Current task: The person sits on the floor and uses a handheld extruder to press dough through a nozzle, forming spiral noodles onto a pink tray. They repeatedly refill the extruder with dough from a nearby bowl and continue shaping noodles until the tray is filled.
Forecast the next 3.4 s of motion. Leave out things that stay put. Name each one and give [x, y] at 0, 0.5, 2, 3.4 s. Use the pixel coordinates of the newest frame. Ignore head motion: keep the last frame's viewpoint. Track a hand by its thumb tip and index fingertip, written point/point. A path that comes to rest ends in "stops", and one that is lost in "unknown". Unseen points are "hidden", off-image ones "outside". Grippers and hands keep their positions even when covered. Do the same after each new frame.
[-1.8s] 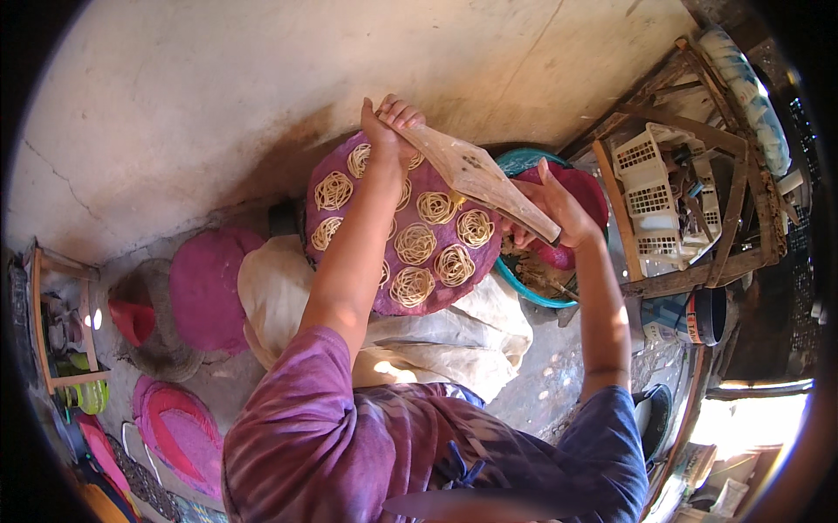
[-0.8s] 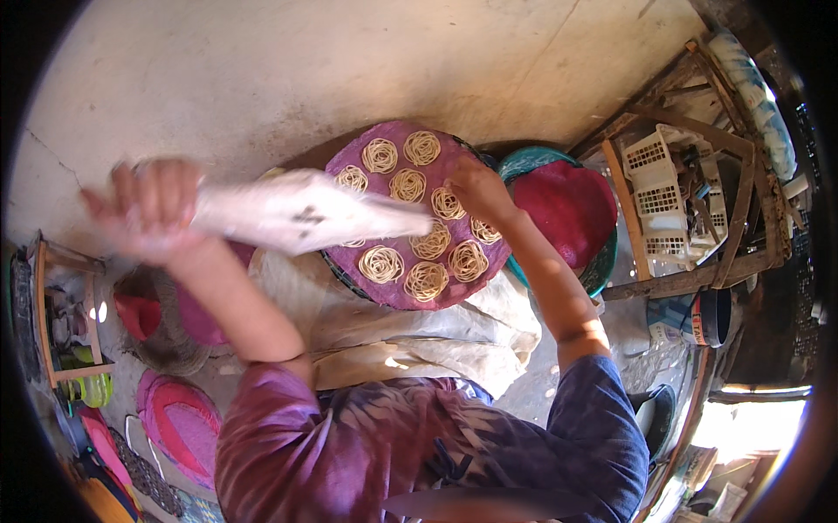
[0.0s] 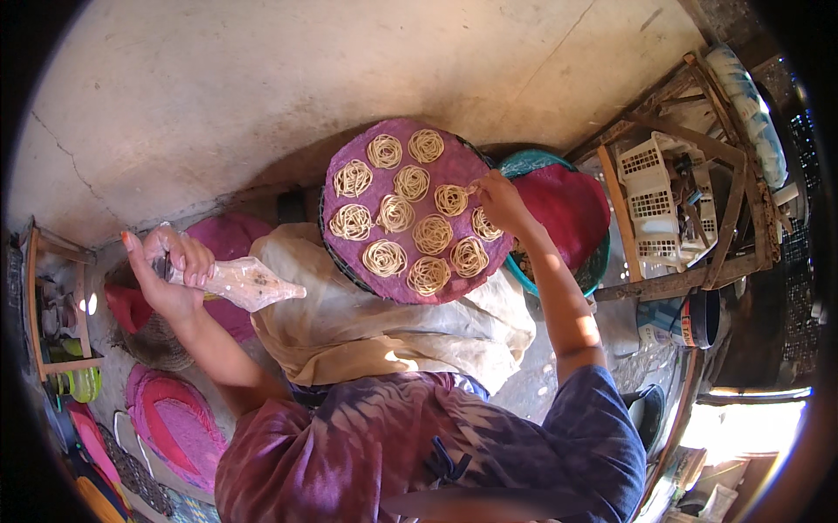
dark wooden extruder barrel with brass nozzle: hidden [213, 282] [222, 285] [485, 243]
left hand: [118, 239]/[170, 268] [126, 226]/[176, 255] [147, 237]/[201, 247] [479, 265]/[495, 232]
right hand: [481, 192]/[471, 185] [498, 190]/[494, 193] [397, 215]/[380, 212] [502, 274]/[472, 296]

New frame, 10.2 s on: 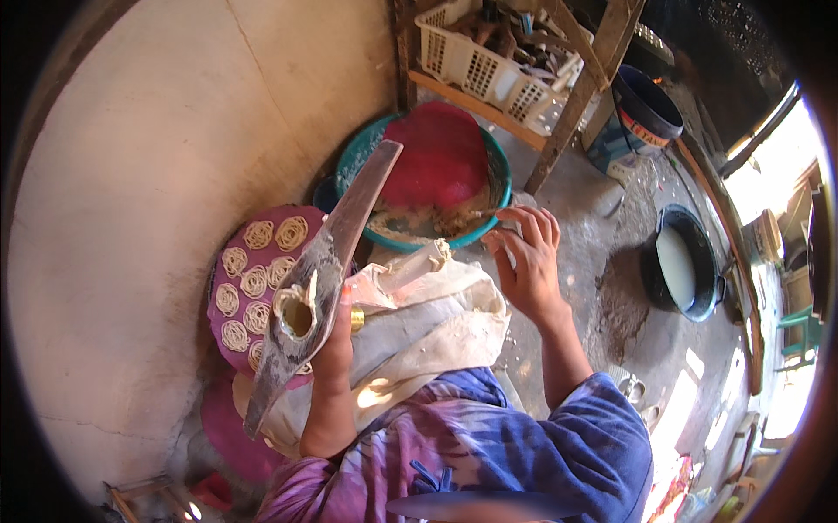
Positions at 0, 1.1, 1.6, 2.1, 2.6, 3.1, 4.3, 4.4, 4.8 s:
light wooden extruder plunger: [384, 284] [399, 301] [396, 304] [317, 250] [238, 190] hidden [324, 318] [340, 319] [371, 271]
dark wooden extruder barrel with brass nozzle: [304, 311] [344, 319] [340, 334] [230, 212] [343, 170] [318, 114] [161, 250] [204, 264] [314, 343]
wooden dough spatula: [477, 216] [448, 223] [437, 236] [426, 225] [414, 136] [392, 66] hidden hidden hidden
left hand: [342, 291]/[331, 277] [363, 313]/[352, 294] [357, 315]/[345, 296] [234, 219]/[213, 196] [344, 162]/[329, 156] [341, 111]/[328, 99] [179, 261]/[186, 253] [217, 265]/[219, 248] [342, 366]/[323, 319]
right hand: [494, 248]/[495, 244] [464, 231]/[463, 229] [443, 236]/[451, 236] [429, 229]/[438, 225] [470, 136]/[445, 123] [453, 139]/[433, 90] [387, 272]/[346, 340] [388, 280]/[372, 356] [394, 352]/[380, 254]

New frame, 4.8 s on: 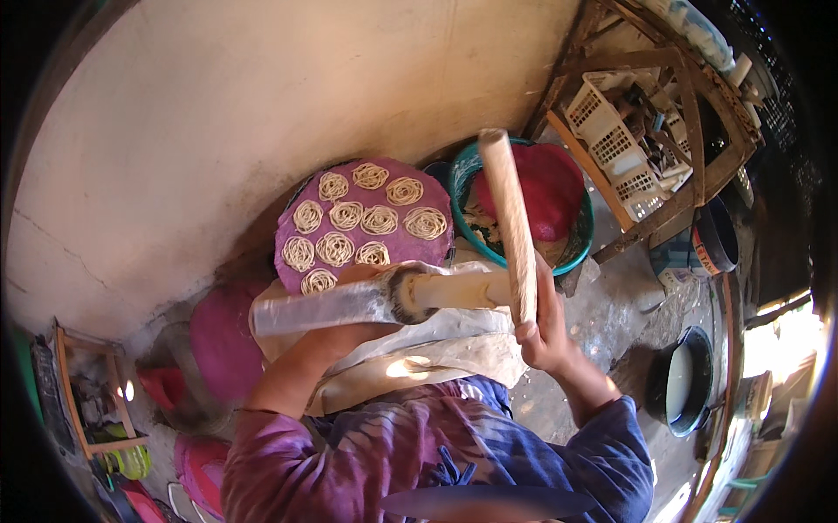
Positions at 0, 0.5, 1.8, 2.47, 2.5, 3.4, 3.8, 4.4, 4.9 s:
light wooden extruder plunger: [519, 255] [475, 280] [447, 201] [430, 181] [426, 179] [289, 373] [290, 378] [280, 383] [291, 380]
dark wooden extruder barrel with brass nozzle: [403, 295] [420, 314] [424, 226] [429, 216] [427, 214] [272, 346] [271, 351] [262, 356] [275, 353]
left hand: [421, 327]/[423, 278] [439, 363]/[456, 321] [325, 140]/[357, 133] [307, 161]/[323, 155] [297, 160]/[312, 155] [150, 314]/[240, 393] [146, 325]/[239, 399] [142, 335]/[227, 405] [147, 324]/[232, 396]
right hand: [517, 328]/[520, 246] [518, 330]/[477, 314] [497, 228]/[490, 261] [461, 247]/[433, 252] [457, 256]/[432, 251] [453, 251]/[436, 243] [432, 254]/[410, 245] [438, 249]/[420, 248] [444, 258]/[428, 257]

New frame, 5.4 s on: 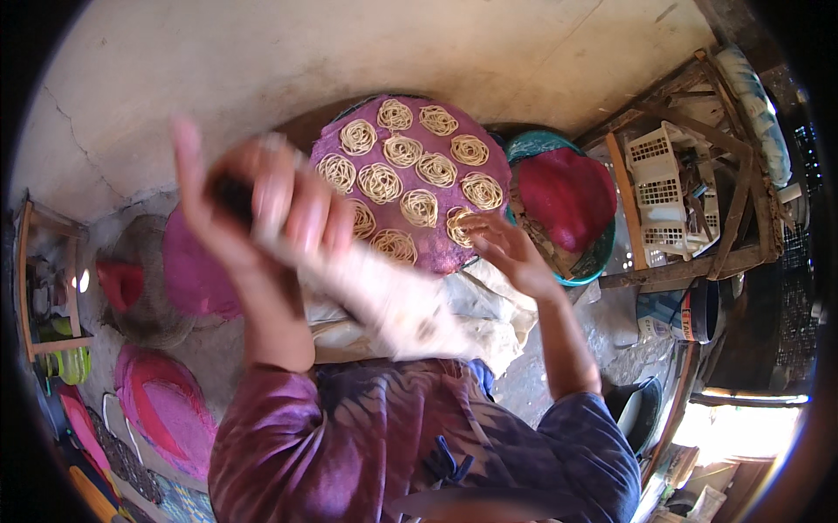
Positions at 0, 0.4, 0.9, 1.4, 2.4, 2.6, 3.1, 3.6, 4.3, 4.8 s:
light wooden extruder plunger: [409, 311] [501, 148] [474, 141] [454, 139] [516, 169] [620, 221] [649, 264] [649, 291] [664, 314] [645, 296]
dark wooden extruder barrel with brass nozzle: [439, 209] [473, 174] [449, 164] [440, 170] [473, 186] [564, 232] [624, 258] [622, 276] [645, 293] [628, 275]
round pink sheet: [199, 268] [199, 268] [199, 268] [199, 268] [199, 268] [199, 268] [218, 246] [150, 219] [469, 101] [420, 176]
left hand: [175, 125]/[245, 213] [368, 50]/[420, 52] [356, 43]/[395, 51] [332, 56]/[361, 60] [326, 10]/[424, 18] [260, 106]/[268, 83] [208, 295]/[209, 297] [133, 191]/[127, 166] [400, 98]/[341, 21] [369, 222]/[338, 184]
right hand: [490, 244]/[464, 232] [542, 169]/[507, 213] [512, 169]/[487, 207] [474, 167]/[434, 171] [570, 216]/[519, 245] [609, 290]/[542, 285] [629, 317]/[583, 281] [630, 337]/[587, 295] [638, 348]/[607, 306] [627, 334]/[592, 289]

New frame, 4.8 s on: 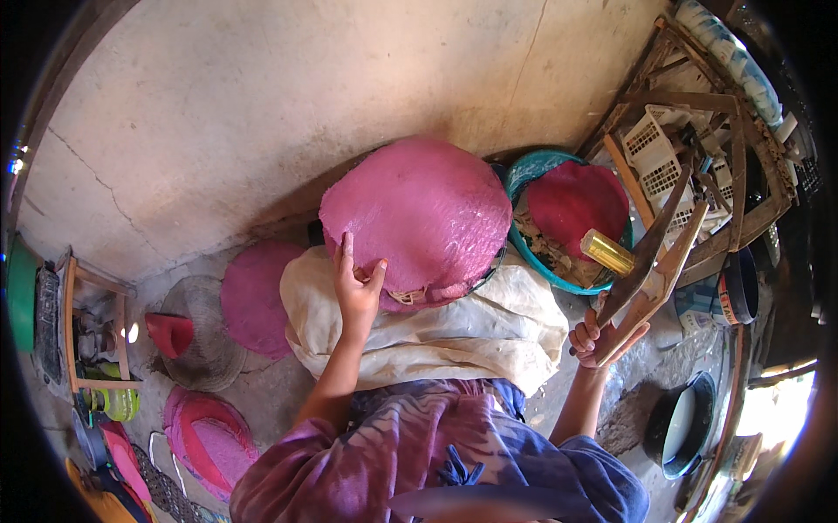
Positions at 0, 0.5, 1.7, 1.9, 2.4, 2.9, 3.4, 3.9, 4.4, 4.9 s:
light wooden extruder plunger: [657, 285] [639, 266] [409, 210] [416, 227] [444, 212] [473, 209] [463, 218] [491, 199] [496, 199] [476, 202]
dark wooden extruder barrel with brass nozzle: [636, 268] [607, 255] [396, 240] [405, 256] [426, 237] [460, 234] [451, 239] [479, 219] [478, 216] [465, 223]
left hand: [382, 261]/[351, 232] [349, 254]/[320, 230] [288, 154]/[308, 156] [298, 167]/[319, 172] [320, 150]/[347, 158] [355, 147]/[373, 155] [354, 156]/[375, 168] [385, 133]/[403, 147] [387, 126]/[401, 144] [374, 134]/[390, 153]
right hand: [648, 328]/[602, 290] [632, 314]/[572, 287] [457, 223]/[463, 268] [466, 236]/[463, 277] [490, 225]/[483, 265] [511, 216]/[526, 269] [501, 228]/[513, 267] [529, 203]/[548, 255] [533, 204]/[550, 253] [513, 207]/[525, 244]

